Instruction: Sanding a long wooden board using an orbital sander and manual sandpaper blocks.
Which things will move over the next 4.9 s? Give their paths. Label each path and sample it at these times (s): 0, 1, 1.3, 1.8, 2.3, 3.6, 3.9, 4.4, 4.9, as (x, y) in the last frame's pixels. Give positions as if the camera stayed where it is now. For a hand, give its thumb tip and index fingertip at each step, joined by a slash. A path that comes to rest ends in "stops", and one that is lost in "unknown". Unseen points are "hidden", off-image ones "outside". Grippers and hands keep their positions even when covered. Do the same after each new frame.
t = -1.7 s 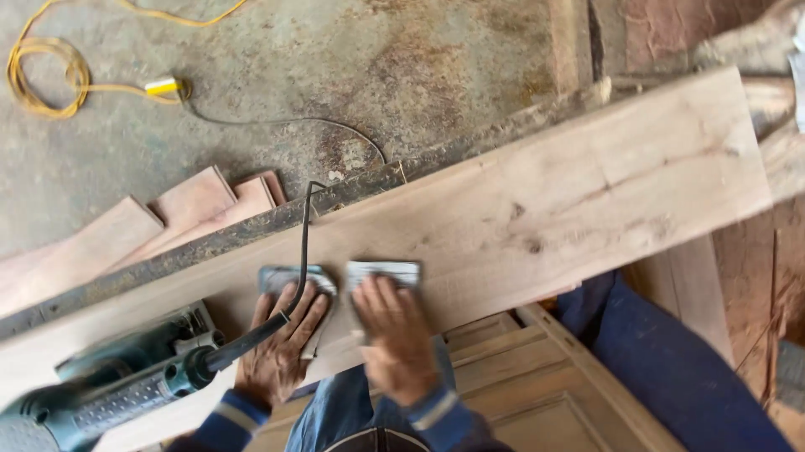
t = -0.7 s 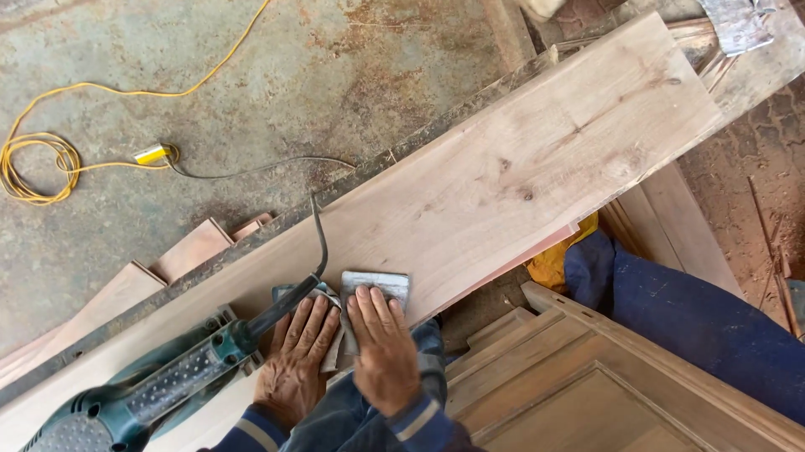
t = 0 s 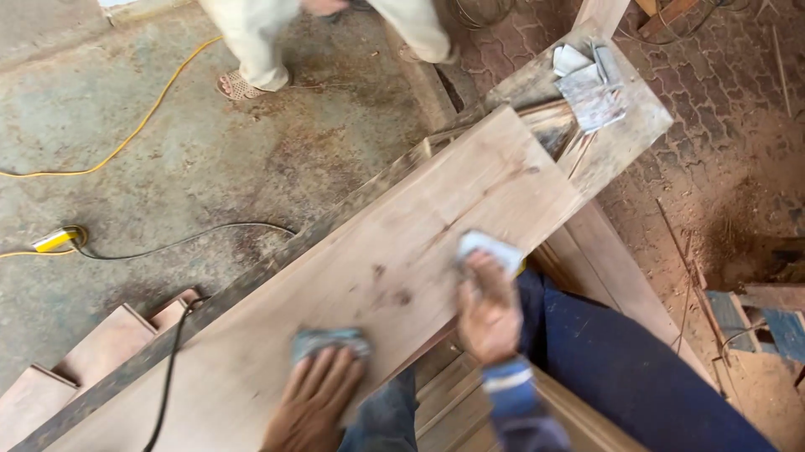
folded gray sandpaper pad with blue edges: (330, 348) (240, 416) (238, 416) (254, 401) (493, 194) (335, 267) (445, 172) (181, 442) (187, 433)
folded pale gray sandpaper pad: (489, 256) (485, 238) (296, 362) (332, 349) (560, 167) (487, 171) (523, 141) (188, 355) (216, 351)
left hand: (338, 402)/(360, 358) outside/(264, 426) outside/(259, 432) outside/(276, 418) (500, 251)/(512, 214) (355, 319)/(361, 277) (449, 224)/(456, 186) outside/(200, 429) outside/(207, 430)
right hand: (491, 284)/(476, 259) (480, 276)/(464, 253) (296, 387)/(285, 362) (344, 383)/(327, 347) (547, 184)/(557, 165) (469, 197)/(464, 184) (508, 167)/(513, 144) (220, 385)/(182, 359) (241, 375)/(209, 350)

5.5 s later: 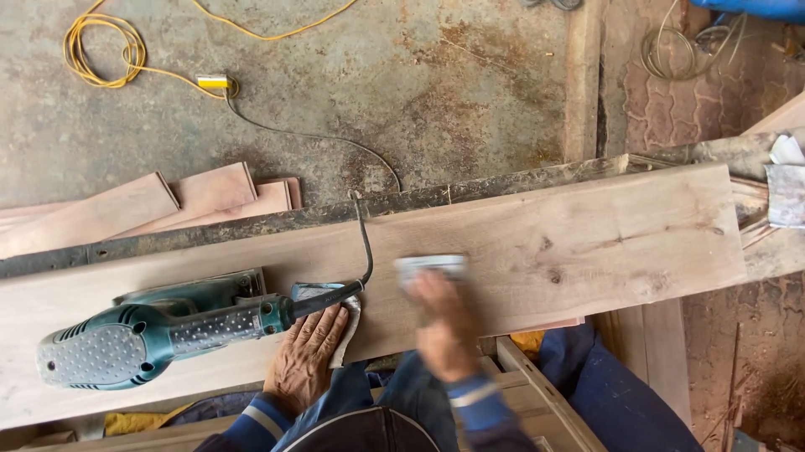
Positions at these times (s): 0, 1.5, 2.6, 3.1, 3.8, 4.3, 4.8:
folded gray sandpaper pad with blue edges: (327, 305) (556, 276) (431, 279) (430, 281) (435, 285) (436, 282) (433, 273)
folded pale gray sandpaper pad: (430, 274) (671, 284) (689, 284) (713, 270) (683, 291) (656, 288) (547, 267)
left hand: (331, 350)/(346, 311) (539, 330)/(570, 298) (428, 336)/(455, 295) (431, 338)/(459, 295) (431, 336)/(461, 293) (432, 339)/(462, 295) (427, 335)/(454, 284)
right hand: (439, 304)/(424, 280) (639, 292)/(654, 278) (668, 291)/(684, 278) (681, 276)/(697, 261) (657, 290)/(682, 276) (635, 291)/(658, 273) (540, 297)/(559, 266)

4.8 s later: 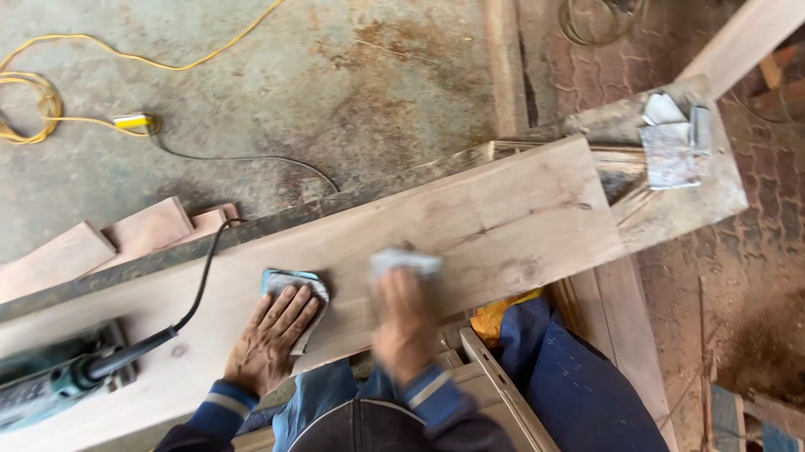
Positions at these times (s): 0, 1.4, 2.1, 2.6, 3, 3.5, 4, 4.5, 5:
folded gray sandpaper pad with blue edges: (296, 290) (205, 327) (204, 325) (201, 323) (210, 326) (332, 273) (119, 367) (111, 363) (107, 362)
folded pale gray sandpaper pad: (405, 269) (321, 224) (461, 217) (459, 275) (301, 315) (543, 222) (246, 309) (414, 276) (330, 305)
left hand: (298, 354)/(315, 299) (206, 370)/(218, 332) (206, 371)/(217, 330) (203, 370)/(216, 329) (215, 374)/(221, 328) (348, 328)/(339, 284) (178, 362)/(125, 351) (168, 362)/(118, 346) (158, 358)/(113, 345)
right hand: (405, 301)/(411, 267) (318, 255)/(311, 231) (422, 232)/(420, 220) (420, 291)/(428, 272) (314, 331)/(302, 314) (530, 260)/(530, 235) (290, 325)/(238, 333) (431, 297)/(405, 299) (360, 317)/(323, 332)

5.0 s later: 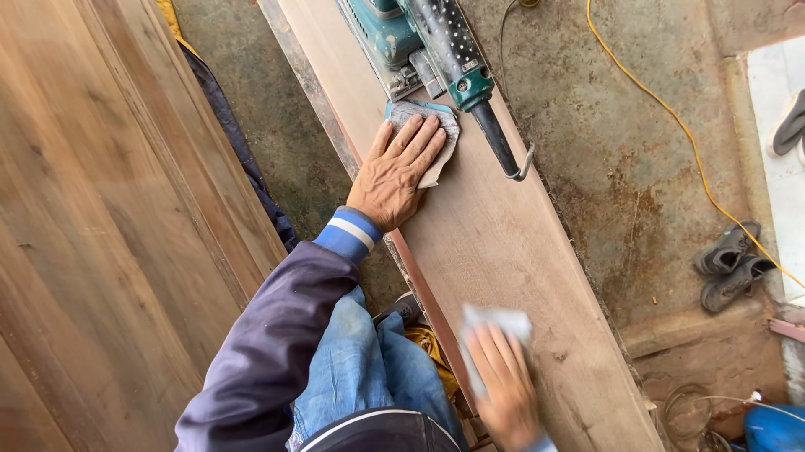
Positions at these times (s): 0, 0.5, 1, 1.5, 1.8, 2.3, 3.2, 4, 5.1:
folded gray sandpaper pad with blue edges: (424, 126) (423, 130) (422, 125) (423, 130) (424, 131) (417, 129) (538, 257) (428, 141) (448, 121)
folded pale gray sandpaper pad: (494, 333) (457, 229) (495, 269) (551, 335) (502, 147) (566, 263) hidden (614, 375) (517, 363)
left hand: (429, 174)/(444, 131) (427, 176)/(443, 130) (427, 175)/(442, 128) (427, 178)/(443, 132) (425, 179)/(444, 131) (421, 183)/(442, 132) (502, 295)/(550, 266) (425, 176)/(442, 127) (434, 167)/(453, 119)
right hand: (483, 362)/(470, 333) (456, 273)/(438, 235) (483, 303)/(474, 268) (523, 350)/(529, 318) (465, 185)/(481, 139) (514, 290)/(547, 250) unknown

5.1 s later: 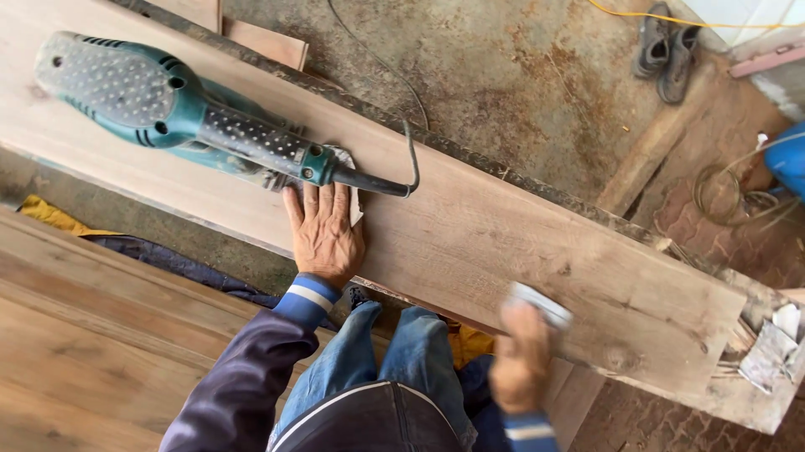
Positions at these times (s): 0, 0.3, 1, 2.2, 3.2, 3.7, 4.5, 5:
folded gray sandpaper pad with blue edges: (337, 173) (334, 169) (455, 231) (252, 393) outside outside outside outside
folded pale gray sandpaper pad: (537, 308) (501, 293) (579, 324) (498, 266) (117, 213) (233, 180) (92, 45) outside
left hand: (357, 215)/(339, 169) (353, 216)/(335, 168) (461, 274)/(469, 230) (265, 407)/(246, 380) outside outside outside outside
right hand: (504, 329)/(505, 309) (471, 318)/(485, 291) (559, 351)/(570, 327) (461, 290)/(446, 277) (132, 248)/(76, 208) (225, 187)/(201, 152) (83, 114)/(53, 50) outside

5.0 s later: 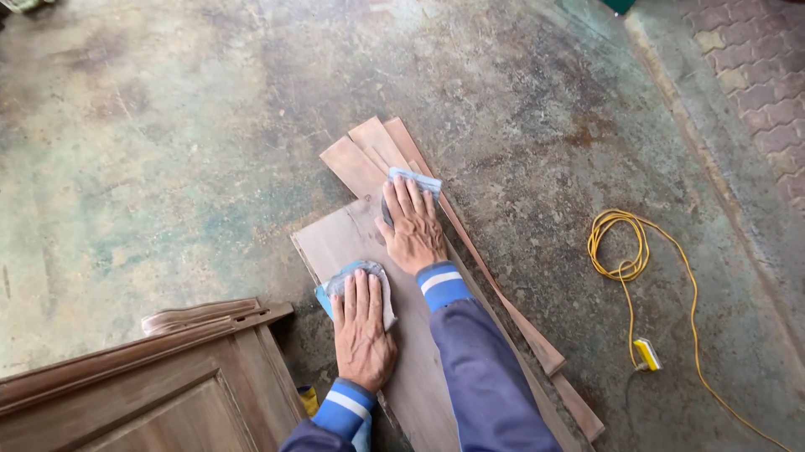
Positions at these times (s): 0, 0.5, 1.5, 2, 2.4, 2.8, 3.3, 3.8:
folded gray sandpaper pad with blue edges: (357, 289) (326, 183) (369, 262) (345, 238) (255, 255) (259, 236) (250, 233) (253, 232)
folded pale gray sandpaper pad: (413, 188) outside (513, 393) (388, 177) (457, 353) (382, 239) (338, 194) (447, 371)
left hand: (385, 325)/(372, 277) (350, 213)/(342, 173) (400, 297)/(383, 256) (366, 273)/(345, 238) (268, 273)/(256, 247) (274, 258)/(261, 229) (260, 247)/(251, 222) (264, 245)/(254, 222)
right hand: (382, 224)/(393, 185) (499, 416)/(521, 375) (479, 404)/(486, 371) (365, 226)/(367, 186) (434, 377)/(428, 349) (362, 292)/(367, 251) (317, 243)/(319, 203) (418, 397)/(418, 364)

